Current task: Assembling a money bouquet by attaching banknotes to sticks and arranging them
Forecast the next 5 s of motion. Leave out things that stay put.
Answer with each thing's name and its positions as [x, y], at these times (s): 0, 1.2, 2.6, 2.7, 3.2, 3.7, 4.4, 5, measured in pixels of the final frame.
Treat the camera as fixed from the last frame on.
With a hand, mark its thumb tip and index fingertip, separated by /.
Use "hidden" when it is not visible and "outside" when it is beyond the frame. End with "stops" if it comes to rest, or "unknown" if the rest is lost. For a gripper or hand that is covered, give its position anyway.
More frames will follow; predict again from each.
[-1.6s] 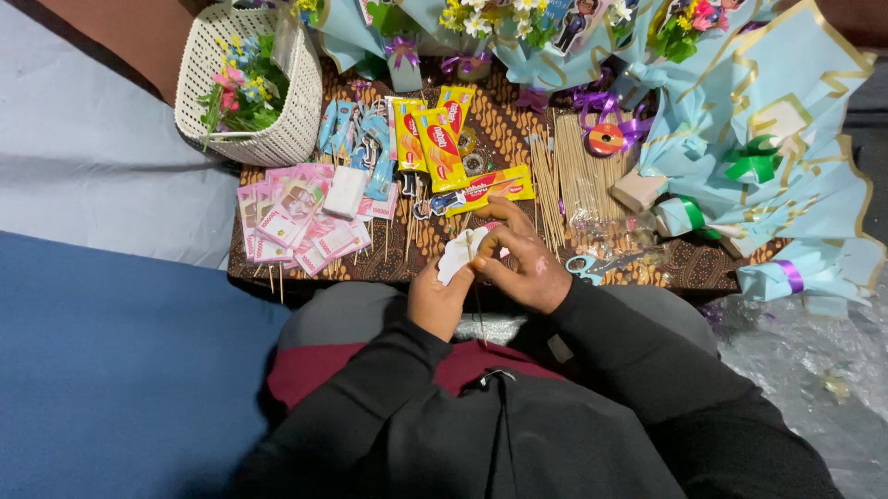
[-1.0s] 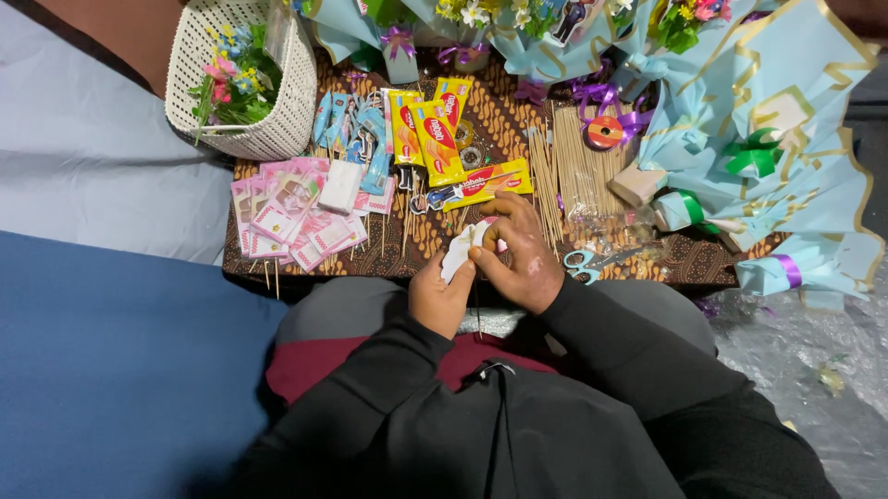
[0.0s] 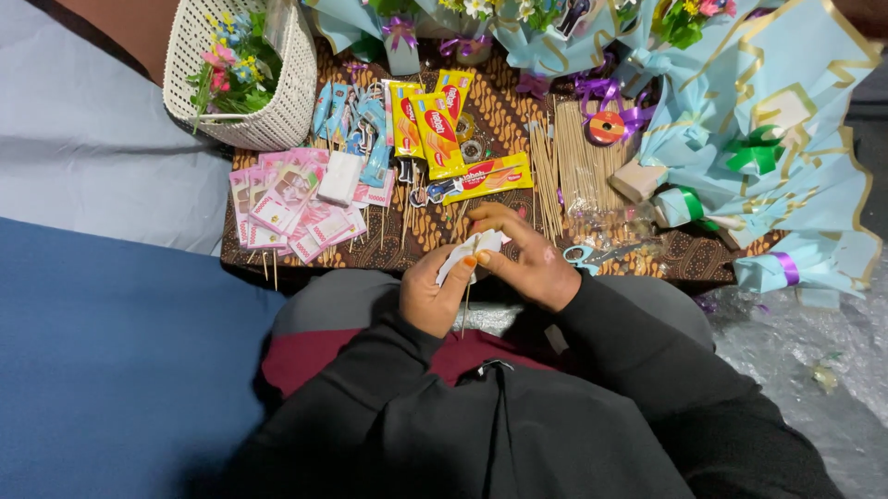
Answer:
scalloped greeting topper on a stick: [470, 254] [471, 258] [481, 248] [485, 248] [483, 239] [473, 246] [470, 247] [438, 228]
left hand: [474, 258]/[473, 259] [470, 260]/[469, 253] [501, 273]/[475, 291] [502, 276]/[482, 288] [490, 272]/[480, 280] [459, 245]/[465, 254] [447, 240]/[457, 238] [411, 225]/[413, 239]
right hand: [475, 257]/[476, 235] [478, 253]/[478, 252] [496, 224]/[492, 227] [495, 229]/[499, 238] [506, 215]/[495, 216] [479, 254]/[481, 249] [487, 244]/[485, 242] [462, 285]/[463, 297]

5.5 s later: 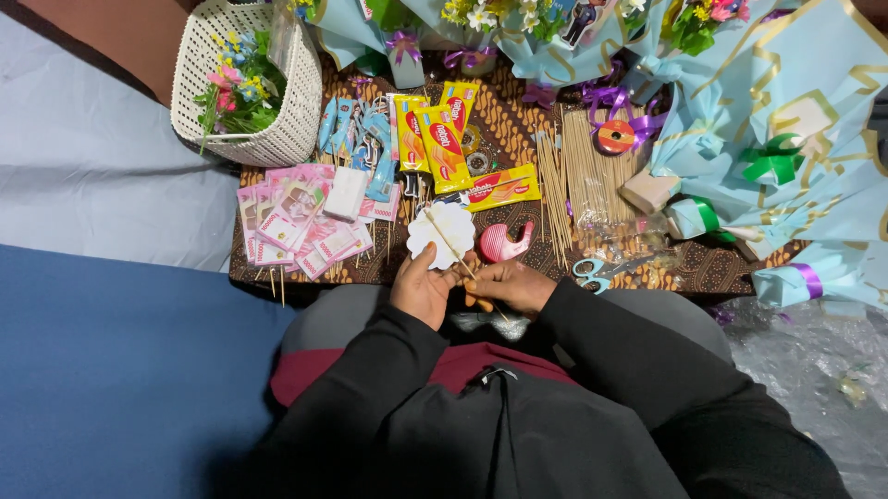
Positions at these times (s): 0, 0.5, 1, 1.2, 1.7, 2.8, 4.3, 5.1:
scalloped greeting topper on a stick: [441, 234] [438, 240] [409, 227] [433, 231] [464, 236] [477, 284] [472, 286] [479, 279]
left hand: [433, 242]/[435, 240] [413, 241]/[416, 226] [400, 230]/[406, 225] [424, 221]/[411, 229] [460, 221]/[444, 236] [480, 284]/[481, 274] [476, 281]/[479, 272] [466, 282]/[474, 272]
right hand: [469, 288]/[468, 303] [468, 290]/[469, 306] [537, 215]/[534, 214] [551, 223]/[553, 216] [518, 237]/[530, 223] [509, 257]/[498, 236] [528, 259]/[530, 257] [520, 247]/[522, 246]

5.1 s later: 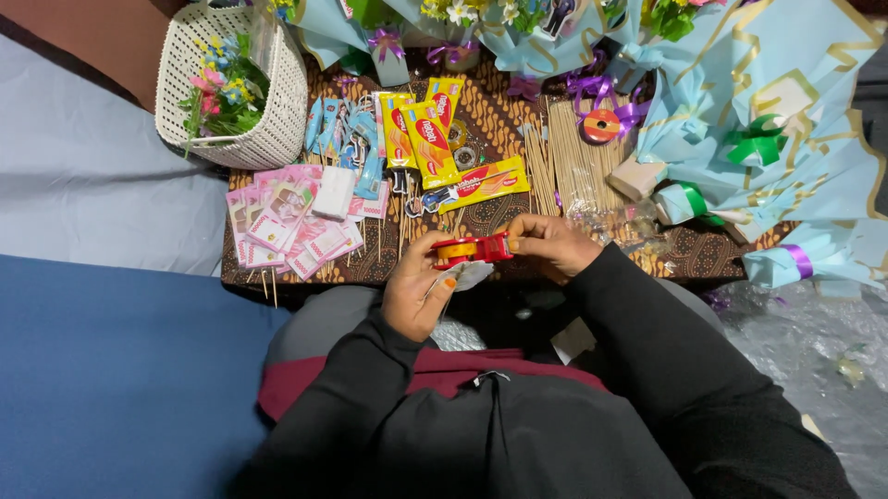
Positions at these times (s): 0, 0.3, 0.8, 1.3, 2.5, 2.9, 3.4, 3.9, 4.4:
scalloped greeting topper on a stick: [468, 274] [448, 256] [437, 228] [435, 243] [435, 246] [451, 252] [452, 244] [432, 227] [399, 216]
red tape dispenser: [473, 251] [481, 237] [462, 230] stops
left hand: [454, 279]/[463, 268] [438, 258]/[439, 247] [432, 222]/[422, 211] [426, 237]/[446, 221] [421, 240]/[441, 223] [441, 249]/[451, 239] [444, 244]/[446, 237] [425, 227]/[419, 213] [386, 224]/[387, 214]
right hand: [510, 242]/[512, 241] [528, 218]/[519, 214] [529, 215]/[514, 205] [495, 246]/[483, 226] [486, 247]/[480, 225] [492, 248]/[487, 222] [520, 218]/[525, 219] [477, 234]/[481, 234] [477, 231]/[482, 231]

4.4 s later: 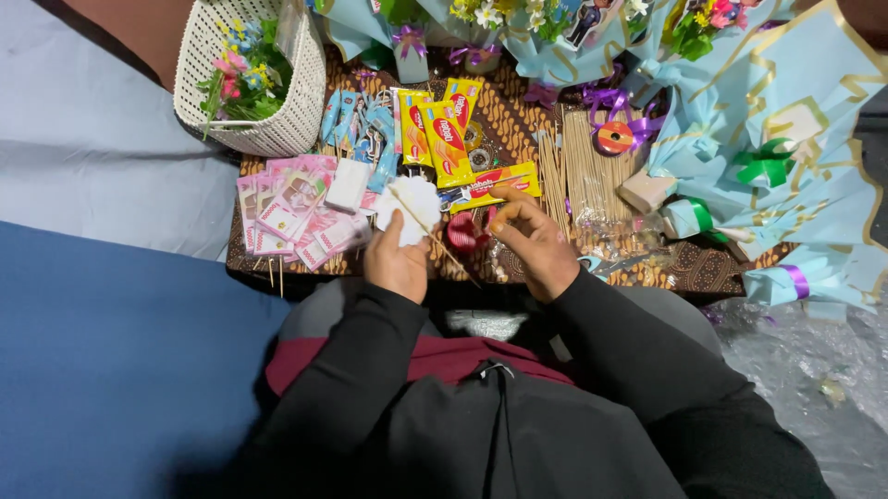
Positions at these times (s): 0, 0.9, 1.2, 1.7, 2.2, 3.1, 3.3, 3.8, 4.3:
scalloped greeting topper on a stick: [408, 209] [456, 239] [453, 239] [454, 239] [463, 245] [473, 258] [477, 266] [441, 233] [417, 225]
left hand: [396, 217]/[396, 207] [460, 249]/[458, 227] [456, 243]/[461, 231] [458, 240]/[464, 234] [460, 242]/[460, 235] [467, 250]/[469, 251] [470, 251]/[471, 252] [416, 223]/[418, 219] [379, 213]/[401, 195]
right hand: [489, 228]/[494, 228] [463, 236]/[469, 235] [464, 233]/[470, 234] [467, 234]/[471, 232] [472, 234]/[466, 220] [481, 248]/[481, 246] [478, 254]/[484, 255] [481, 258]/[470, 278] [469, 267]/[470, 277]

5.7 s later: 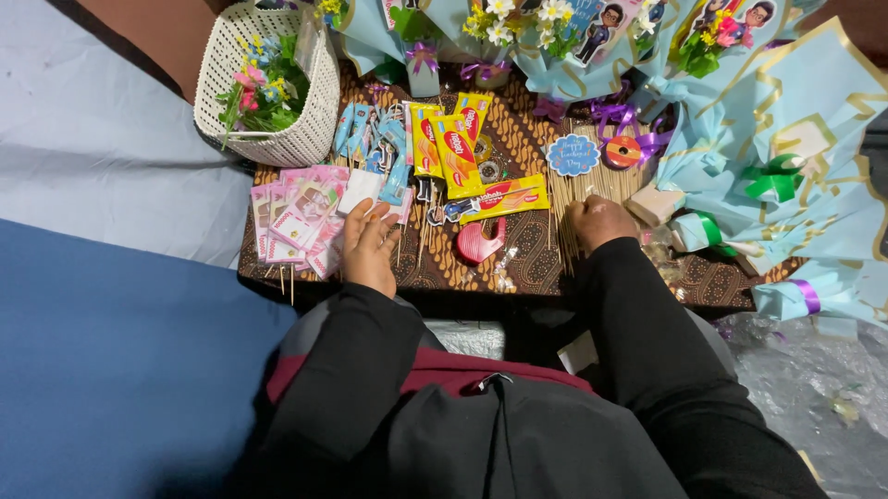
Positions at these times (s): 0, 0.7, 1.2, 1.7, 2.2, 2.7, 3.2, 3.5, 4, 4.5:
cartoon person cutout on a stick: [468, 207] [461, 207] [475, 186] [430, 223] [426, 226] [429, 218] [411, 207] [446, 223] [451, 218] [463, 229]
left hand: [375, 218]/[368, 200] [378, 221]/[374, 205] [381, 221]/[381, 204] [456, 245]/[464, 237] [466, 250]/[458, 245] [464, 246]/[462, 252] [445, 234]/[446, 239] [470, 252]/[465, 261] [475, 248]/[470, 255] [478, 259]/[466, 260]
right hand: [578, 207]/[586, 216] [517, 196]/[518, 188] [571, 218]/[564, 205] [520, 268]/[512, 264] [509, 269]/[503, 269] [501, 273]/[496, 274] [512, 248]/[511, 242] [513, 245]/[517, 233] [510, 234]/[521, 222] [505, 248]/[511, 216]

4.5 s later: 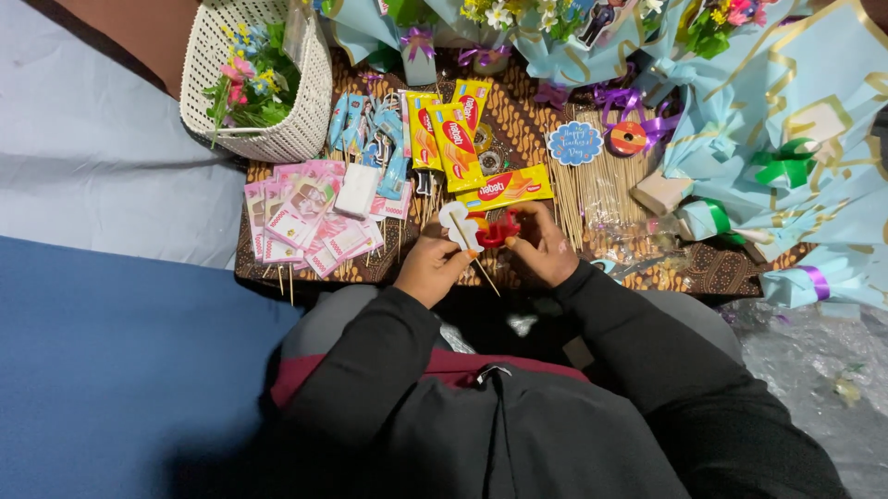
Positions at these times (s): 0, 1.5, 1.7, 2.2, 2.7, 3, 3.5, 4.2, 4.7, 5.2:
red tape dispenser: [494, 230] [498, 243] [501, 245] [500, 244] [467, 231] stops
cartoon person cutout on a stick: [459, 227] [479, 257] [471, 254] [453, 240] [440, 215] [429, 207] [435, 212] [416, 213] [418, 213] [459, 222]
left hand: [475, 254]/[462, 255] [482, 274]/[482, 231] [478, 272]/[480, 233] [475, 263]/[468, 276] [461, 245]/[456, 255] [450, 234]/[446, 245] [461, 247]/[468, 253] [432, 236]/[441, 238] [432, 237]/[442, 241] [482, 258]/[475, 271]
right hand: [503, 241]/[508, 208] [539, 245]/[539, 245] [535, 246]/[536, 249] [527, 242]/[525, 244] [529, 213]/[527, 211] [522, 225]/[520, 219] [503, 253]/[503, 247] [519, 229]/[509, 209] [502, 244]/[501, 240] [508, 248]/[511, 247]

